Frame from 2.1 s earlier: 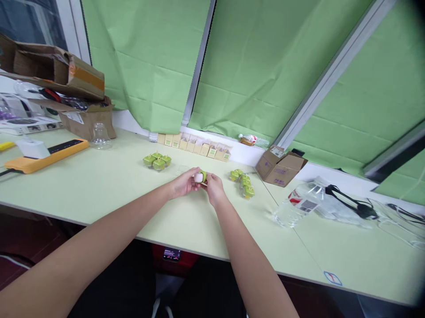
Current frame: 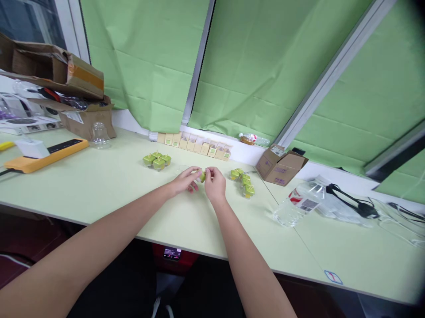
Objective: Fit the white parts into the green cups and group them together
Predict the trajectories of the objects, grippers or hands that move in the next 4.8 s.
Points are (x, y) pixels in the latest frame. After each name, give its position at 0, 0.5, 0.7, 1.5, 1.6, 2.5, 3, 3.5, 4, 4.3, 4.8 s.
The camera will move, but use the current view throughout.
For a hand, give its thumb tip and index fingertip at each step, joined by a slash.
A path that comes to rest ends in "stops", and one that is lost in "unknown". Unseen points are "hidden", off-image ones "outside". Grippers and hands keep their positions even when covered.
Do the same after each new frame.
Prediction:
green cup: (203, 177) (199, 175) (199, 175) (204, 173) (205, 173) (199, 179) (197, 181) (179, 170) (166, 166) (158, 163) (145, 158)
green cup: (249, 191) (249, 191) (249, 191) (249, 191) (249, 191) (249, 191) (249, 191) (249, 191) (249, 191) (237, 189) (216, 186)
clear plastic cover: hidden hidden hidden (185, 173) (188, 175) (199, 187) hidden hidden hidden hidden hidden
left hand: (203, 172)/(202, 172) (205, 176)/(205, 176) (205, 177)/(205, 179) (190, 179)/(190, 173) (192, 181)/(192, 175) (199, 193)/(196, 186) (200, 187)/(201, 180) (182, 174)/(178, 171) (170, 166)/(166, 163) (171, 165)/(166, 161) (188, 171)/(189, 169)
right hand: (208, 170)/(205, 171) (203, 172)/(200, 174) (203, 173)/(199, 173) (210, 170)/(207, 171) (211, 169)/(208, 171) (203, 174)/(200, 175) (199, 178)/(198, 180) (203, 177)/(202, 179) (206, 177)/(204, 178) (237, 176)/(244, 169) (237, 183)/(241, 180)

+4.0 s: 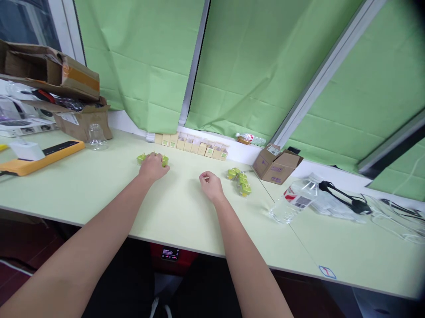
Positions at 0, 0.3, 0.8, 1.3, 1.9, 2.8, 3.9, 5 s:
green cup: (163, 166) (155, 163) (142, 159) stops
green cup: (245, 189) (233, 188) (213, 185) (190, 183) (212, 172) (196, 180) stops
small white part: hidden hidden hidden hidden (207, 173) (197, 184) hidden hidden
left hand: (167, 166)/(163, 163) (168, 165)/(163, 162) (185, 171)/(186, 169) (197, 191)/(201, 182) (190, 185)/(193, 176) (196, 188)/(204, 176) (197, 187)/(197, 178) (198, 185)/(202, 175)
right hand: (203, 177)/(201, 178) (233, 175)/(240, 169) (234, 182)/(238, 179) (193, 182)/(193, 181) (215, 167)/(214, 171) (196, 181)/(195, 180) (203, 174)/(203, 179) (198, 179)/(197, 179)

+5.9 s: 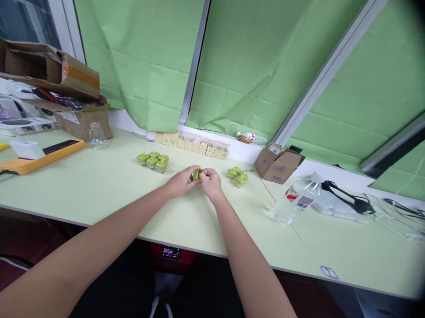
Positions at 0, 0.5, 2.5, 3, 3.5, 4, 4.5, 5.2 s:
green cup: (197, 174) (192, 178) (191, 182) (190, 184) (189, 183) (187, 182) (188, 182) (189, 175)
left hand: (201, 181)/(202, 171) (195, 185)/(195, 176) (195, 188)/(199, 183) (195, 187)/(198, 183) unknown

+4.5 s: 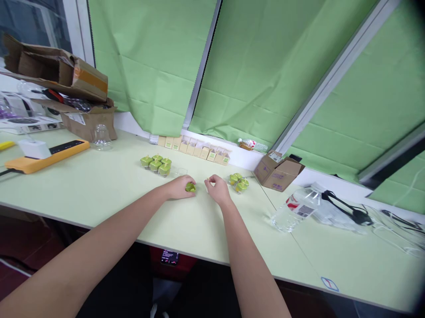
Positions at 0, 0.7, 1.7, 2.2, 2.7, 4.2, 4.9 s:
green cup: (190, 186) (191, 180) (194, 186) (193, 186) (193, 185) (198, 183) (199, 183)
left hand: (194, 195)/(196, 185) (196, 187)/(198, 178) (192, 189)/(201, 186) (193, 187)/(202, 183) (195, 188)/(201, 183) (202, 189)/(207, 179) (201, 188)/(208, 178)
right hand: (206, 180)/(208, 183) (201, 178)/(200, 178) (197, 186)/(194, 188) (197, 183)/(193, 188) (197, 183)/(193, 187) (196, 183)/(200, 183) (199, 180)/(200, 181)

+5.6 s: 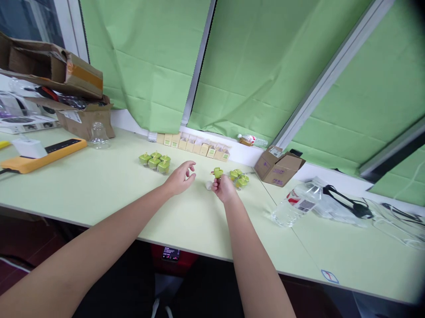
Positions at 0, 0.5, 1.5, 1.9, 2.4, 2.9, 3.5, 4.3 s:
green cup: (217, 172) (213, 172) (200, 179) stops
small white part: (209, 185) (209, 185) (209, 178) (210, 175) (201, 176) (205, 173) (213, 174) (211, 176)
left hand: (194, 175)/(197, 165) (193, 176)/(196, 170) (186, 177)/(189, 169) (187, 178)/(193, 177) (188, 181)/(191, 175) (189, 180)/(190, 174) (188, 178)/(188, 170) (190, 175)/(191, 168)
right hand: (216, 176)/(213, 172) (215, 173)/(214, 174) (202, 184)/(208, 187) (203, 175)/(207, 171) (196, 178)/(200, 172) (202, 176)/(205, 169) (209, 170)/(212, 172) (213, 170)/(211, 174)

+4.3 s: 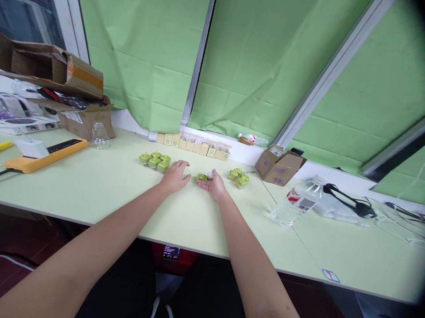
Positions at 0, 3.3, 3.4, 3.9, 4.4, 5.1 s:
green cup: (202, 178) (207, 176) (207, 175) (206, 173) (211, 176) (210, 177)
left hand: (189, 174)/(190, 167) (172, 294)/(176, 279) (168, 310)/(178, 300) (203, 169)/(204, 169) (188, 160)/(191, 151) (193, 174)/(192, 169)
right hand: (213, 170)/(211, 173) (219, 170)/(215, 172) (219, 170)/(215, 172) (217, 167)/(215, 170) (223, 170)/(220, 172) (221, 169)/(220, 173)

